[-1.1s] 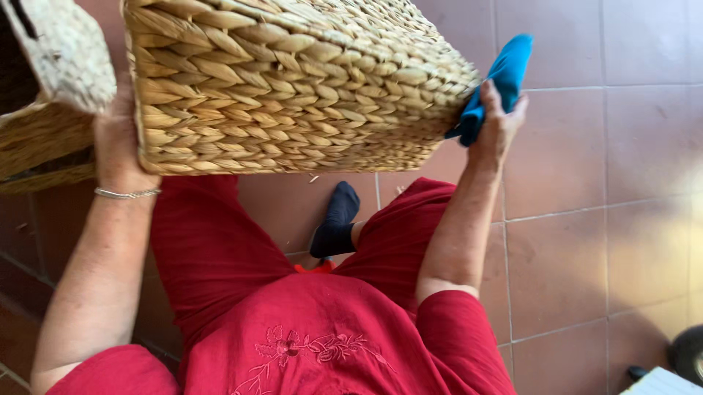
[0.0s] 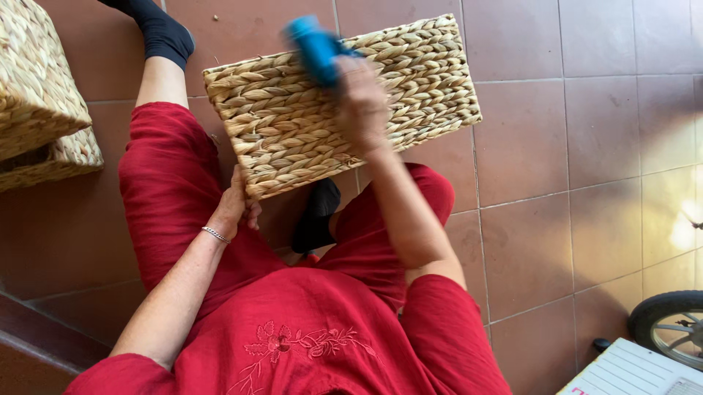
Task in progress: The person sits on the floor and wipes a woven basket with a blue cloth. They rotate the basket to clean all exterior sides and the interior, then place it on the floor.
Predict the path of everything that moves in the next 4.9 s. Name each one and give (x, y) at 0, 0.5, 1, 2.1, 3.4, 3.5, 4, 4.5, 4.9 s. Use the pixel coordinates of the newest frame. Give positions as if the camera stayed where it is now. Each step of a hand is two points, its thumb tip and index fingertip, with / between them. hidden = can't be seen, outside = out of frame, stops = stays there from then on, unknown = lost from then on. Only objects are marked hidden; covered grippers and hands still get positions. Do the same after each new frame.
rectangular woven basket: (343, 105) (336, 109) (329, 107) (335, 103) (328, 119) (325, 115) (313, 110) (320, 107) (325, 102)
blue cloth: (319, 50) (325, 93) (418, 86) (451, 95) (252, 138) (232, 154) (455, 111) (261, 124) (456, 97)
left hand: (233, 166)/(253, 200) (229, 166)/(261, 188) (226, 163)/(259, 179) (289, 180)/(218, 124) (260, 183)/(207, 138) (243, 184)/(194, 140) (224, 161)/(188, 105) (226, 163)/(178, 112) (237, 159)/(191, 106)
right hand: (348, 84)/(340, 62) (339, 129)/(334, 109) (419, 108)/(435, 91) (439, 110)/(465, 85) (271, 175)/(264, 149) (249, 191)/(241, 160) (438, 114)/(467, 101) (281, 156)/(275, 131) (441, 106)/(467, 94)

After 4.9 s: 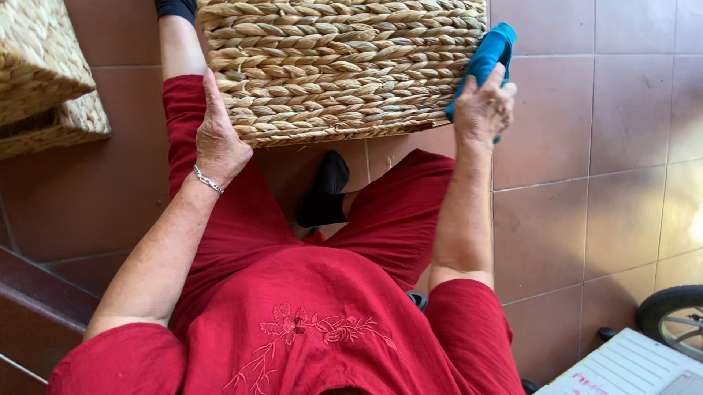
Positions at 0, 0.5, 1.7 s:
rectangular woven basket: (343, 68) (357, 62) (344, 71)
blue cloth: (485, 66) (228, 83) (510, 105)
left hand: (248, 129)/(199, 69) (259, 125)/(212, 74) (233, 114)/(224, 84)
right hand: (468, 76)/(498, 62) (245, 126)/(235, 88) (512, 79)/(499, 73)

